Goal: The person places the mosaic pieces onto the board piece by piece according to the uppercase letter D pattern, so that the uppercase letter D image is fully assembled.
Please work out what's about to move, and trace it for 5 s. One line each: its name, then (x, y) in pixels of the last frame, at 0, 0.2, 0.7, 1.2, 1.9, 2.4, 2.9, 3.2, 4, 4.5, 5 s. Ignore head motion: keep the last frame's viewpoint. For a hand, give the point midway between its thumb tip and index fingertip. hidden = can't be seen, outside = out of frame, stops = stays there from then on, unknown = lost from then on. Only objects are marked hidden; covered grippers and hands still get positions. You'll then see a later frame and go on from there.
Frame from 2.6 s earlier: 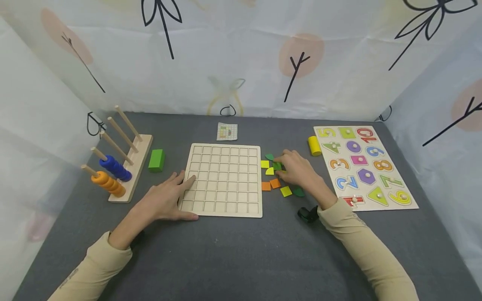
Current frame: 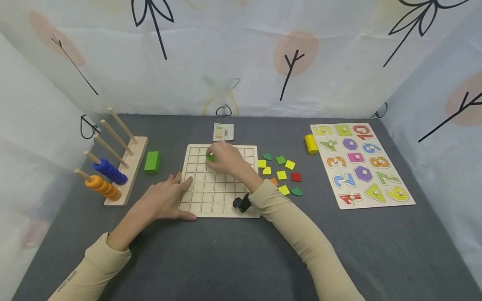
green square mosaic tile: (211, 158) (206, 158) (200, 157) stops
right hand: (205, 159) (201, 159) (196, 158) (197, 159) (198, 160) (208, 158) (232, 157) (248, 159) (270, 163) (276, 161) (277, 161)

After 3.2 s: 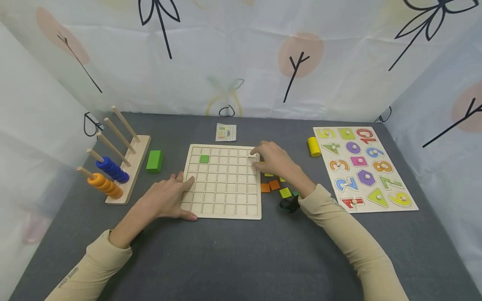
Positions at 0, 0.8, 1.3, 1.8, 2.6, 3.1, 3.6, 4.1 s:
green square mosaic tile: (283, 162) (283, 163) (284, 162) (284, 161) (268, 156) (247, 155) (227, 157) (217, 158)
right hand: (250, 160) (273, 165) (279, 163) (279, 163) (262, 159) (242, 157) (222, 159) (212, 159)

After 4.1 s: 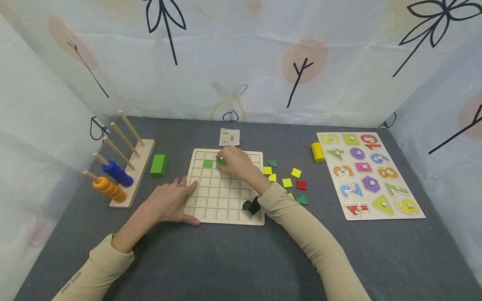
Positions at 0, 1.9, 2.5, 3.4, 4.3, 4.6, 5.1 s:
right hand: (215, 163) (216, 165) (238, 165) (262, 175) (264, 171) (264, 172) (258, 170)

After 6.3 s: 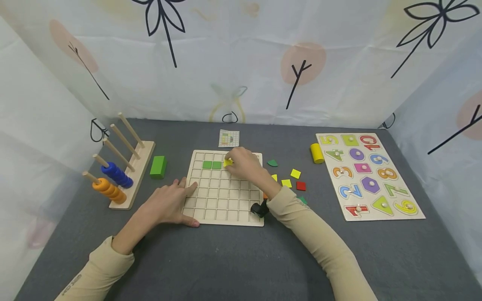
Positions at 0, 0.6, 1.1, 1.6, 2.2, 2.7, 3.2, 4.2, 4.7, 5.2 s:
right hand: (224, 164) (221, 165) (222, 167) (223, 167) (237, 160) (255, 159) (266, 163) (268, 161) (266, 164) (263, 164)

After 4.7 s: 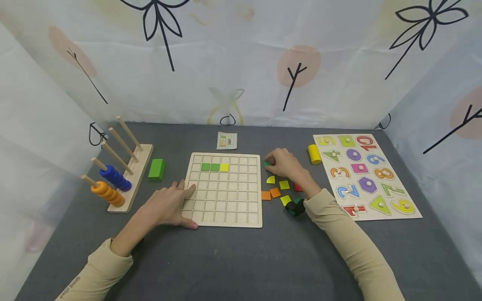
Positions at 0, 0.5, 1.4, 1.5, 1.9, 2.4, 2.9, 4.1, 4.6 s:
dark green quarter-circle mosaic tile: (267, 164) (264, 164) (246, 170) (244, 171) (238, 175) (234, 175) stops
right hand: (264, 165) (261, 165) (241, 172) (239, 173) (234, 176) (229, 177) (227, 177) (231, 180) (255, 182)

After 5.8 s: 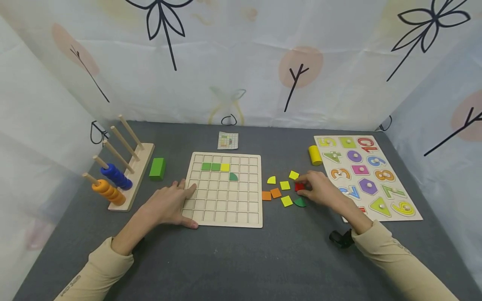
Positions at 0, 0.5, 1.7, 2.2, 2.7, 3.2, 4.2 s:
red square mosaic tile: (299, 187) (298, 187) (257, 185) (238, 185) (234, 185) stops
right hand: (295, 189) (292, 189) (252, 188) (234, 188) (228, 188) stops

